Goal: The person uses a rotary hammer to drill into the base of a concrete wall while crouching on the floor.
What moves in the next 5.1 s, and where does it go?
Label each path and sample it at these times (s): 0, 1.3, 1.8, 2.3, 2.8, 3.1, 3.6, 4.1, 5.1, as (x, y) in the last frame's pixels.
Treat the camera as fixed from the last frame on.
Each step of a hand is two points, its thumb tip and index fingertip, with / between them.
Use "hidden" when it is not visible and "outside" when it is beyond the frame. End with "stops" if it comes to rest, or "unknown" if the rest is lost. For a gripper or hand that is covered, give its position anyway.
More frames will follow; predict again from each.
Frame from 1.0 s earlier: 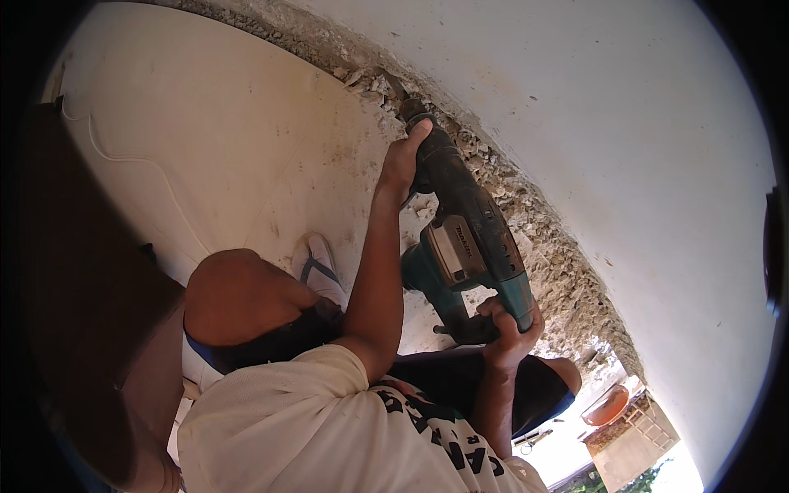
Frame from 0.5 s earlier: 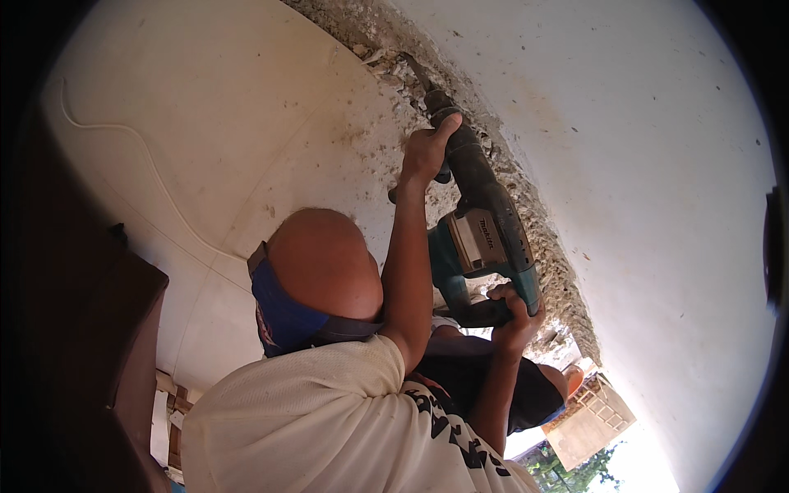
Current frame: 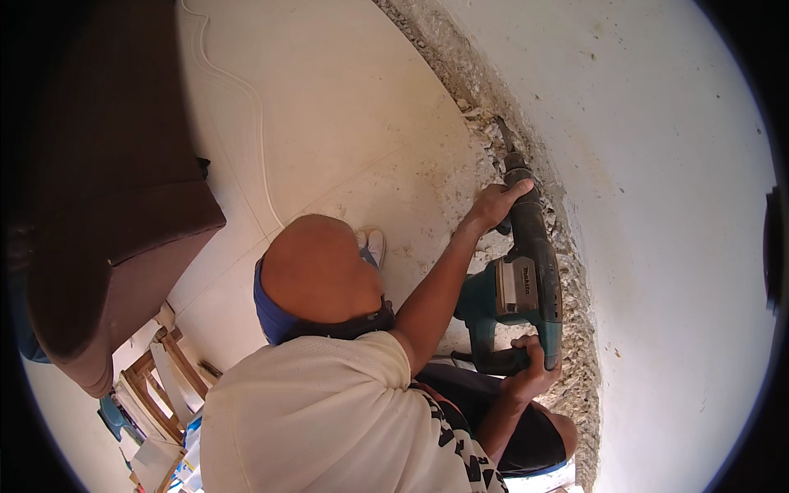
teal and black rotary hammer: (526, 265) (540, 263) (535, 257) (523, 254) (509, 252) (491, 253) (491, 288) (483, 318) (482, 297)
left hand: (522, 182)/(512, 205) (528, 177)/(519, 203) (527, 175)/(511, 201) (520, 168)/(508, 191) (511, 167)/(504, 191) (488, 164)/(491, 184) (501, 198)/(509, 208) (500, 240)/(508, 252) (495, 222)/(506, 238)
right hand: (532, 341)/(531, 337) (550, 337)/(551, 333) (549, 330)/(547, 326) (530, 324)/(531, 319) (508, 317)/(508, 317) (475, 323)/(480, 322) (458, 373)/(472, 368) (431, 407)/(448, 397) (427, 388)/(451, 379)

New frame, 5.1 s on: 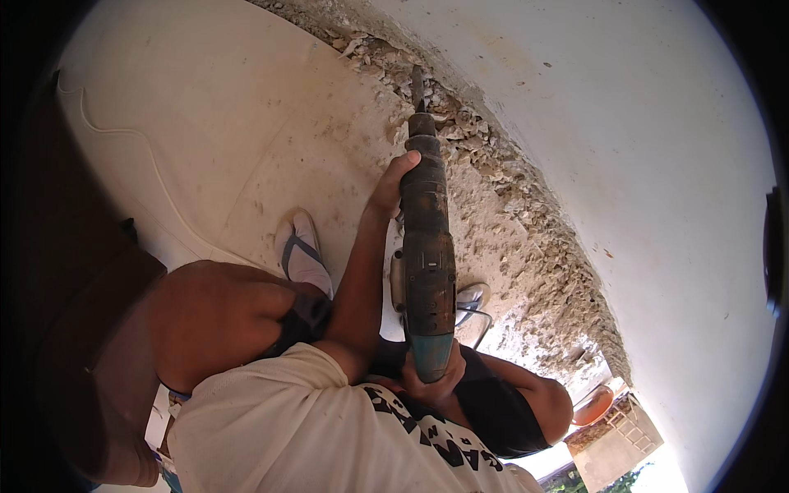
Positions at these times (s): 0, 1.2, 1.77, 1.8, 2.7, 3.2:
teal and black rotary hammer: (427, 240) (459, 225) (476, 218) (476, 213) (440, 235) (440, 226)
left hand: (413, 152)/(435, 164) (439, 131)/(446, 152) (450, 126)/(448, 154) (450, 126)/(448, 154) (417, 131)/(432, 150) (415, 120)/(432, 136)
right hand: (403, 359)/(425, 341) (471, 323)/(469, 320) (500, 304)/(494, 299) (501, 301)/(495, 296) (439, 341)/(450, 333) (440, 335)/(448, 325)

